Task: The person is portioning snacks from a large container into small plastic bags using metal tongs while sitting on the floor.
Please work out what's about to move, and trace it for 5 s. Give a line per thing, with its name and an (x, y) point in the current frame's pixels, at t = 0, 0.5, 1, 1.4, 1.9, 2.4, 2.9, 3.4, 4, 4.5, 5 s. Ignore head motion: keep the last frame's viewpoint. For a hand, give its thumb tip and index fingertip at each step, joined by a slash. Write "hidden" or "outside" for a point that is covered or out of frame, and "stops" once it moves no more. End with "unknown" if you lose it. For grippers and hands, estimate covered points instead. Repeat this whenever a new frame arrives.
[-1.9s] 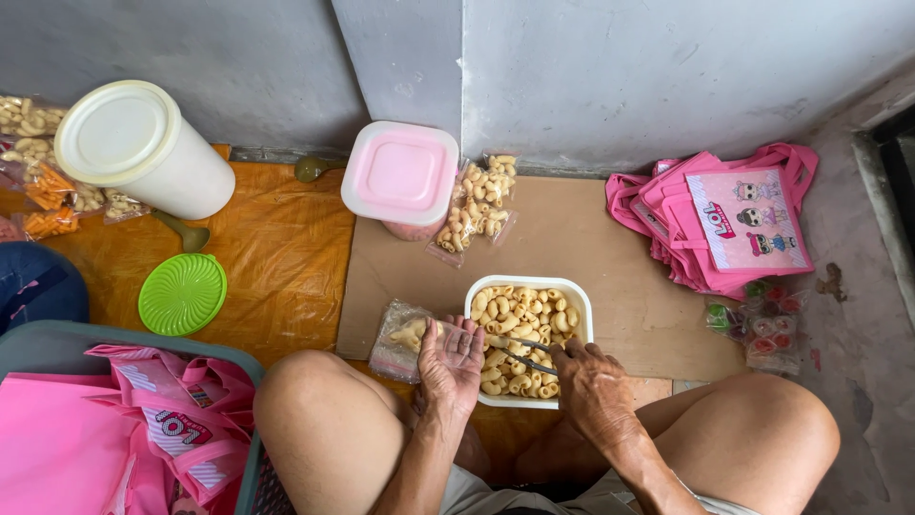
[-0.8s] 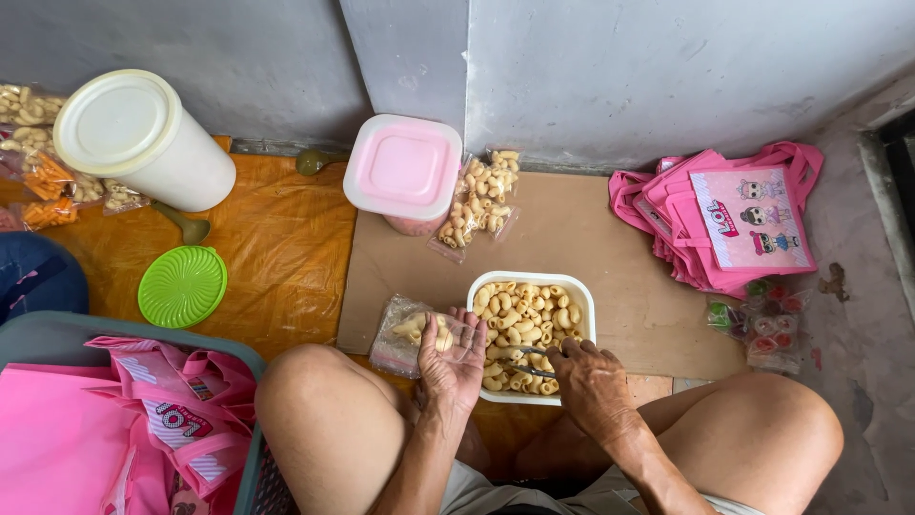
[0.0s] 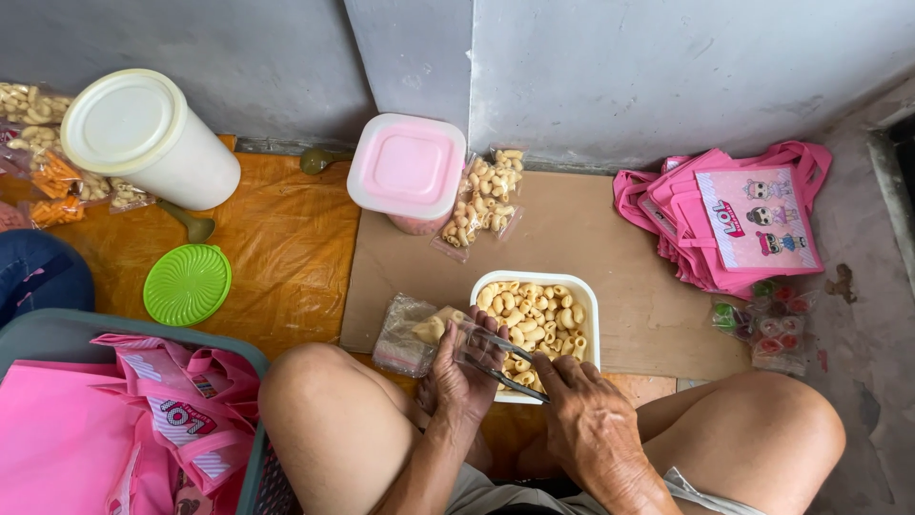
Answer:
metal tongs: (506, 365) (535, 368) (515, 380) (539, 374) (514, 375) (525, 366) (528, 357) (523, 363) (551, 359) (539, 366) (522, 364)
small clear plastic snack bag: (448, 332) (432, 329) (428, 327) (426, 328) (450, 329) (458, 329) (448, 327) (448, 333) (433, 326) (439, 325) (456, 332)
left hand: (454, 321)/(474, 310) (434, 314)/(449, 305) (427, 313)/(442, 303) (427, 314)/(444, 306) (464, 333)/(485, 301) (477, 334)/(490, 303) (467, 321)/(482, 311) (460, 323)/(479, 306) (439, 315)/(460, 302) (432, 315)/(460, 302) (446, 317)/(489, 309)
right hand: (565, 401)/(540, 355) (593, 397)/(565, 358) (538, 412)/(536, 403) (570, 412)/(565, 373) (552, 414)/(542, 361) (570, 392)/(554, 358) (581, 393)/(559, 351) (574, 397)/(552, 357) (597, 392)/(581, 351) (577, 395)/(563, 373) (578, 392)/(557, 355)

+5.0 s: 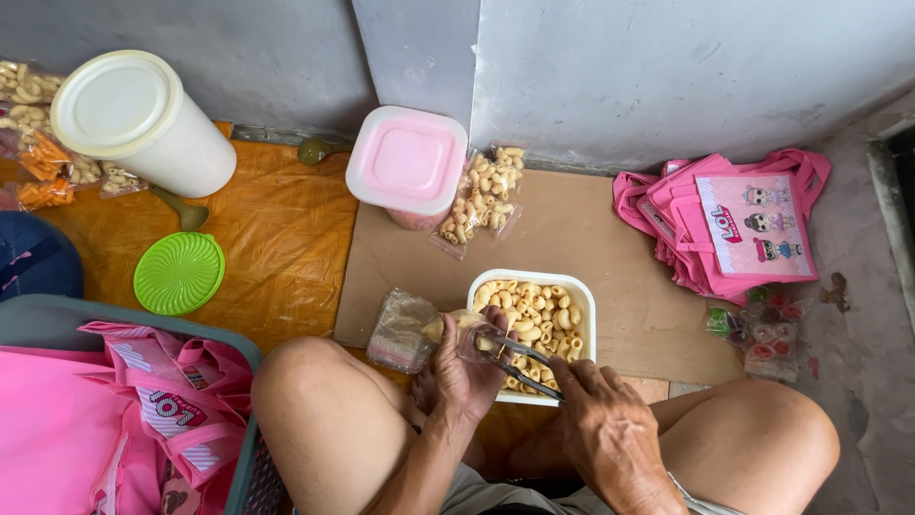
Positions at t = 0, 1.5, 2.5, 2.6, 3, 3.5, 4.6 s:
metal tongs: (523, 365) (529, 367) (561, 338) (552, 343) (536, 330) (532, 318) (532, 318)
small clear plastic snack bag: (456, 330) (457, 329) (439, 327) (440, 327) (460, 337) (468, 347) (536, 376)
left hand: (447, 315)/(490, 308) (435, 315)/(478, 305) (438, 317)/(462, 295) (447, 319)/(469, 296) (472, 335)/(478, 298) (492, 354)/(479, 308) (542, 391)/(544, 340)
right hand: (579, 395)/(558, 357) (575, 404)/(555, 358) (581, 386)/(593, 336) (566, 378)/(571, 334) (528, 381)/(551, 332) (509, 361)/(522, 348) (563, 342)/(554, 338)

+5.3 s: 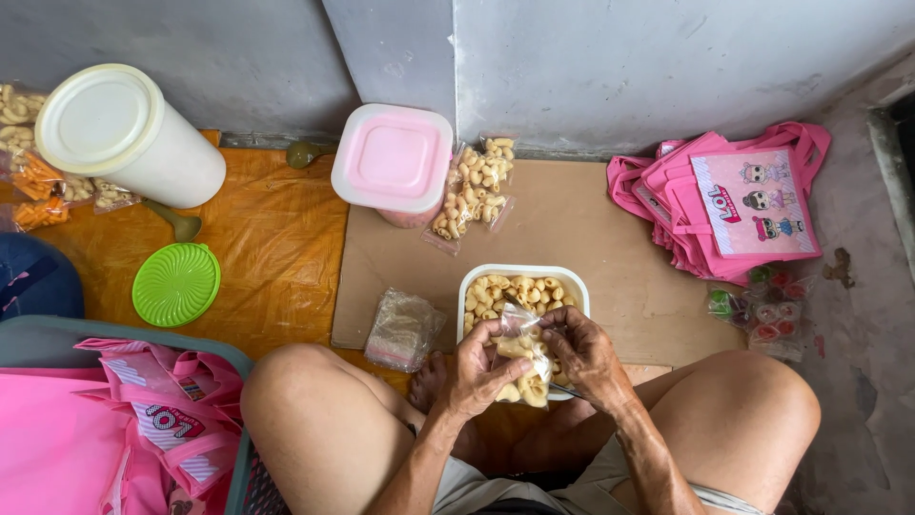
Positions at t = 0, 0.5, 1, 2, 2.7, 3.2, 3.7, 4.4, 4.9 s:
left hand: (532, 362)/(519, 325) (520, 353)/(516, 324) (528, 357)/(516, 315) (513, 336)/(510, 328) (515, 334)/(497, 304) (510, 330)/(499, 309) (516, 333)/(501, 309) (519, 337)/(502, 307) (521, 339)/(502, 307)
right hand: (544, 335)/(536, 326) (540, 335)/(537, 332) (529, 344)/(536, 331) (539, 334)/(544, 311) (548, 326)/(555, 312) (534, 336)/(545, 314) stops

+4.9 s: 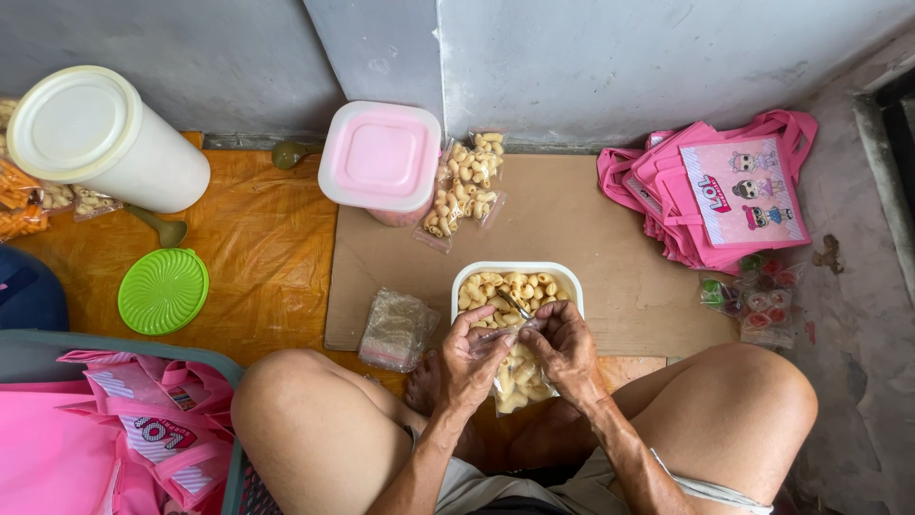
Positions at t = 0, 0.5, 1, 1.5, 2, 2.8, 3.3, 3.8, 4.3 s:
small clear plastic snack bag: (518, 369) (521, 363) (520, 363) (520, 364) (523, 365) (532, 357) (511, 371) (501, 374) (499, 370)
left hand: (515, 337)/(495, 306) (513, 337)/(494, 307) (514, 337)/(497, 309) (516, 338)/(498, 308) (517, 340)/(501, 311) (497, 339)/(486, 320) (501, 334)/(489, 305) (501, 323)/(502, 327) (490, 322)/(491, 330)
right hand: (524, 334)/(536, 316) (532, 329)/(545, 317) (523, 337)/(539, 319) (530, 329)/(541, 318) (534, 326)/(544, 321) (555, 316)/(565, 313) (512, 348)/(523, 329) (517, 343)/(525, 332) (533, 341)/(545, 335)

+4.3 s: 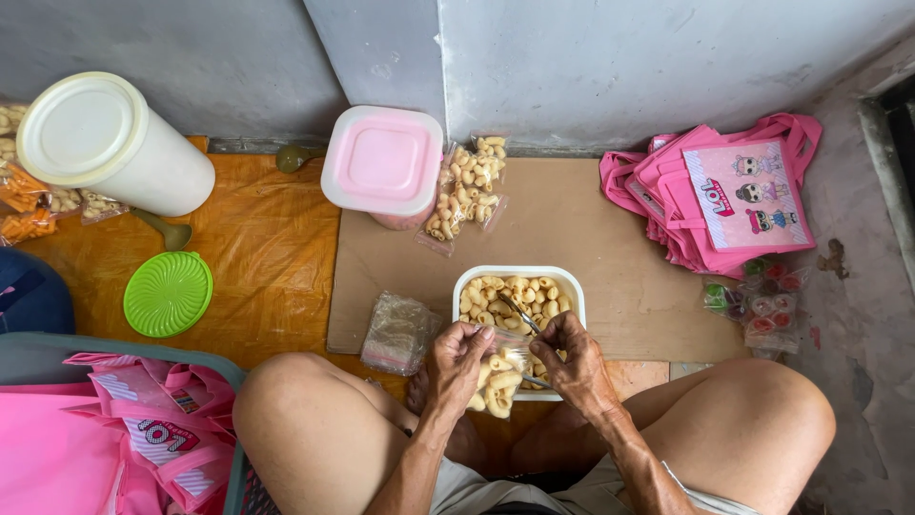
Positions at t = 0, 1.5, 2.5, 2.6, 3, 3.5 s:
metal tongs: (526, 322) (526, 322) (505, 332) (507, 330) (512, 333) (513, 334)
small clear plastic snack bag: (499, 375) (516, 383) hidden hidden hidden hidden
left hand: (490, 327)/(491, 335) (427, 314)/(450, 304) (380, 325)/(372, 313) (392, 326)/(387, 304) (405, 314)/(402, 294) (391, 304)/(384, 301)
right hand: (534, 346)/(545, 340) (520, 391)/(527, 380) (519, 375)/(531, 338) stops

